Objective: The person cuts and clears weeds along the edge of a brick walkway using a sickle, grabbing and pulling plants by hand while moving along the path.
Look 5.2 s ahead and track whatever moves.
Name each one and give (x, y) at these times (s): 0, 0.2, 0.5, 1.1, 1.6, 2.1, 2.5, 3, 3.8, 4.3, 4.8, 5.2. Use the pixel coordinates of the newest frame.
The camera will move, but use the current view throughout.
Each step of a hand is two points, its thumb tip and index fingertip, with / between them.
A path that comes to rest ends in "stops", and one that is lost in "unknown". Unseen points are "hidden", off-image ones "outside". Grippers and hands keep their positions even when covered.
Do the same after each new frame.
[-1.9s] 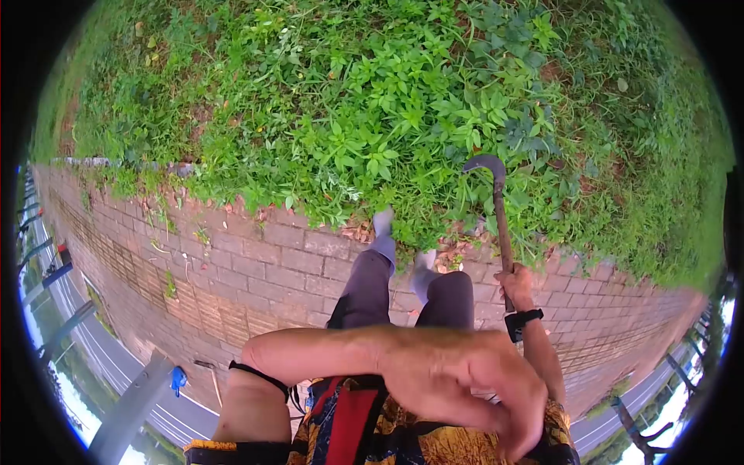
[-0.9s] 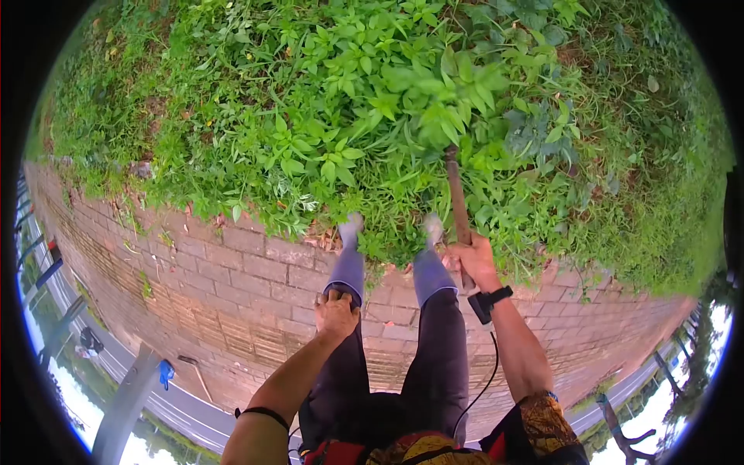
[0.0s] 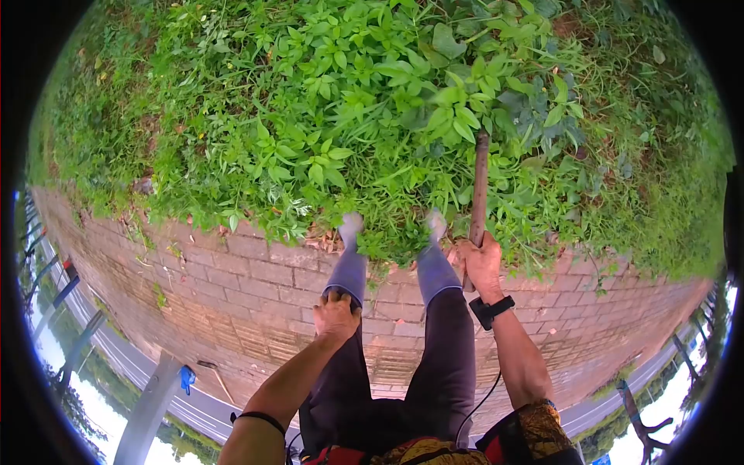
sickle with wooden handle: (480, 180) (476, 155) (455, 137) (464, 129) (477, 132) (466, 109) (473, 104) (454, 141) (480, 135) (509, 111) (500, 170) (465, 163)
long green vine stem: hidden hidden hidden hidden (390, 110) (405, 130) (420, 150) (413, 155) (424, 160) (418, 146) hidden hidden
left hand: (358, 311)/(347, 301) (357, 311)/(346, 300) (358, 310)/(346, 299) (397, 175)/(403, 144) (374, 132)/(374, 115) (377, 173)/(385, 161) (414, 181)/(413, 175) (403, 192)/(401, 184) (412, 200)/(411, 184) (404, 186)/(398, 176) (423, 200)/(416, 191) (448, 206)/(441, 193)
right hand: (463, 242)/(470, 242) (468, 222)/(478, 218) (470, 206)/(481, 197) (479, 204)/(490, 194) (513, 196)/(517, 177) (479, 166)/(486, 165) (497, 186)/(506, 174) (488, 221)/(495, 206) (518, 208)/(524, 192) (546, 182)/(551, 162) (495, 242)/(501, 243) (478, 211)/(475, 212)

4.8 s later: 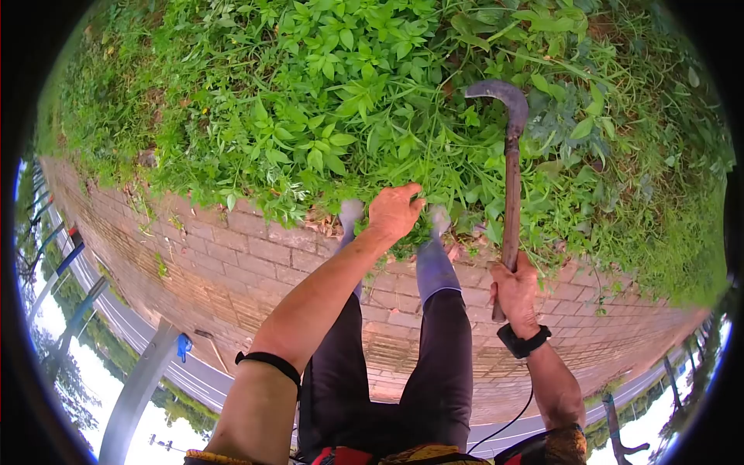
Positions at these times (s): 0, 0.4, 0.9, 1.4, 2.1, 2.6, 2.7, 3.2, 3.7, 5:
sickle with wooden handle: (513, 180) (473, 170) (554, 202) (513, 195) (442, 94) (411, 125) (414, 122) (422, 89) (429, 156) (382, 141)
bunch of leafy weeds: hidden hidden hidden hidden (339, 51) (339, 51) (339, 51) (341, 56) (326, 61) (311, 89)
left hand: (424, 202)/(418, 190) (450, 212)/(445, 196) (469, 252)/(475, 236) (380, 234)/(382, 221) (379, 146)/(399, 126) (360, 97)/(392, 67) (361, 87)/(390, 58) (354, 89)/(355, 82) (327, 108)/(329, 102) (323, 142)/(323, 138)
right hand: (496, 260)/(502, 261) (480, 228)/(477, 227) (542, 251)/(543, 253) (516, 317)/(530, 296) (418, 164)/(432, 163) (409, 179)/(417, 177) (414, 188)/(423, 186) (425, 154)/(432, 144) (440, 218)/(446, 205) (405, 210)/(411, 197)

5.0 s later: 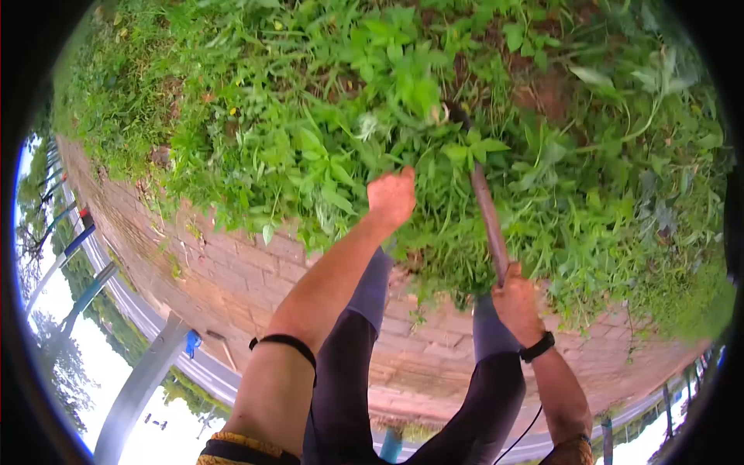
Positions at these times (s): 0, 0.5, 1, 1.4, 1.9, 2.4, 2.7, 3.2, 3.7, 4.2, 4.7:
sickle with wooden handle: (482, 195) (474, 224) (458, 139) (460, 346) (398, 107) (407, 216) (400, 154) (463, 326) (518, 288) (551, 296) (531, 279)
bunch of leafy weeds: (398, 110) (393, 140) (352, 135) (376, 232) (329, 158) hidden hidden hidden hidden hidden hidden
leafy weeds with trailing vine: hidden hidden hidden hidden hidden (341, 117) (356, 143) (339, 209) (319, 284) (341, 252) (362, 245)
left hand: (405, 182)/(404, 177) (401, 194)/(405, 182) (373, 192)/(373, 187) (357, 287)/(360, 280) (308, 205)/(312, 170) (361, 175)/(350, 132) (359, 186)/(354, 170) (296, 227)/(301, 216) (292, 311)/(294, 293) (425, 267)/(423, 210) (349, 277)/(348, 272)
right hand: (502, 285)/(512, 273) (478, 317)/(494, 305) (475, 248)/(487, 235) (464, 429)/(480, 419) (401, 184)/(412, 181) (444, 273)/(451, 260) (444, 232)/(447, 230) (474, 417)/(492, 409) (479, 365)/(486, 369) (496, 373)/(505, 375) (486, 390)/(500, 391)

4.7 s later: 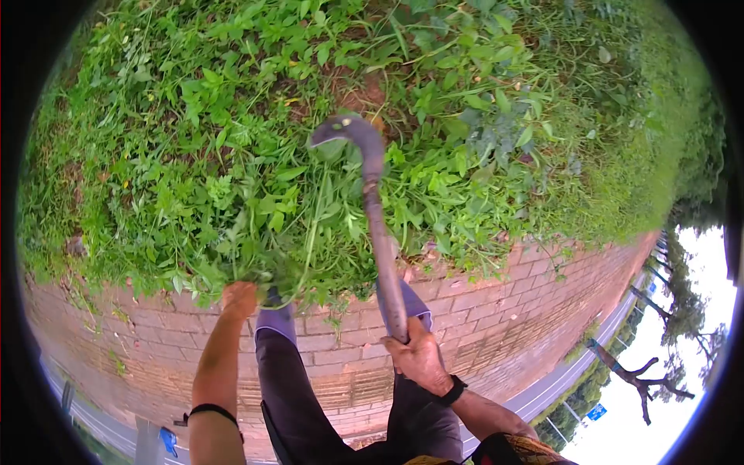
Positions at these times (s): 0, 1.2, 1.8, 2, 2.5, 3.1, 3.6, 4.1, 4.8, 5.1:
sickle with wooden handle: (378, 230) (368, 225) (386, 229) (379, 180) (383, 200) (381, 275) (349, 208) (325, 180) (293, 177) (315, 236)
leafy weeds with trailing vine: (250, 265) (194, 328) stops
clump of long grass: hidden (317, 171) (317, 171) (306, 176) (309, 183) (312, 217) (306, 208) (305, 217) (258, 214) (275, 221)
left hand: (252, 298)/(249, 295) (285, 221)/(268, 205) (336, 184)/(319, 192) (303, 194)/(296, 200) (296, 206)/(291, 205) (290, 218)/(286, 212) (285, 223)/(283, 212) (282, 227)/(281, 223) (242, 235)/(236, 227) (270, 219)/(262, 181)
right hand: (388, 337)/(403, 333) (387, 296)/(397, 282) (418, 307)/(429, 297) (412, 259)/(421, 249) (412, 261)/(415, 247) (415, 341)/(422, 329) (382, 251)/(385, 241) (369, 244)/(372, 233) (330, 248)/(336, 238) (350, 271)/(353, 265)

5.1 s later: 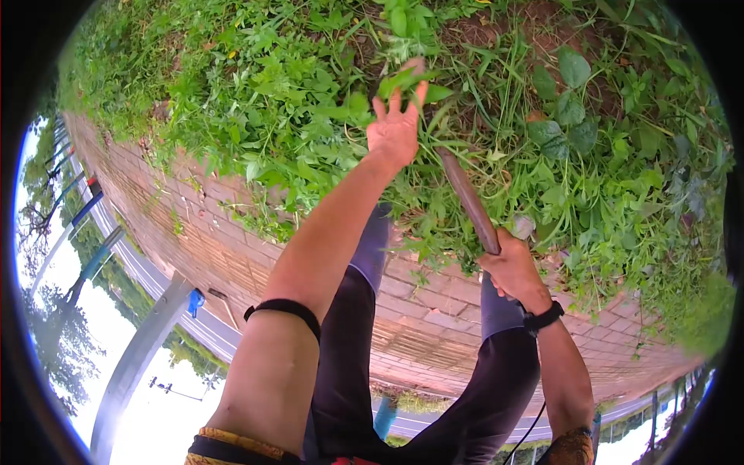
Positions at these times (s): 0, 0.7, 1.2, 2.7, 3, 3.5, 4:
sickle with wooden handle: (463, 188) (519, 252) (443, 275) (395, 229) (349, 167) (532, 246) (314, 144)
clump of long grass: (413, 145) (438, 176) (359, 218) (360, 185) (385, 192) (420, 218) (317, 212)
left hand: (408, 140)/(414, 88) (405, 197)/(403, 186) (322, 241)/(327, 232) (348, 190)/(317, 162) (367, 193)/(356, 190) (380, 235)/(385, 228) (294, 216)/(301, 208)
right hand: (487, 257)/(492, 249) (530, 355)/(541, 344) (444, 372)/(455, 370) (418, 342)/(430, 333) (422, 263)/(428, 249) (555, 332)/(563, 321) (383, 208)/(386, 195)

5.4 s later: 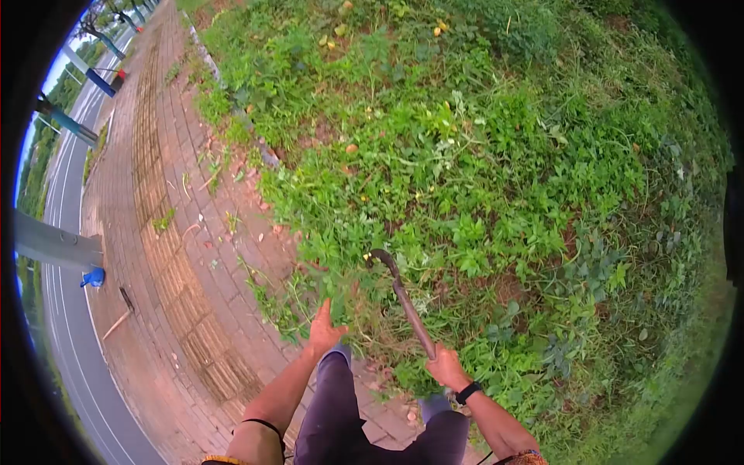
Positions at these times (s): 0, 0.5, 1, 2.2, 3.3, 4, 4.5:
sickle with wooden handle: (407, 302) (317, 305) (269, 314) (442, 363) (423, 323) (399, 311) (452, 314)
leafy weeds with trailing vine: (282, 308) (282, 308) (277, 302) (360, 314) stops
left hand: (345, 327)/(327, 301) (327, 368)/(321, 362) (318, 366)/(312, 351) (346, 370)/(342, 358) (346, 373)/(345, 361) (348, 369)/(348, 357) (396, 339)/(404, 323)
right hand: (429, 361)/(436, 354) (354, 339)/(358, 331) (293, 323)/(294, 321) (466, 405)/(471, 397) (419, 375)/(426, 373) (406, 360)/(412, 355) (444, 348)/(448, 349)

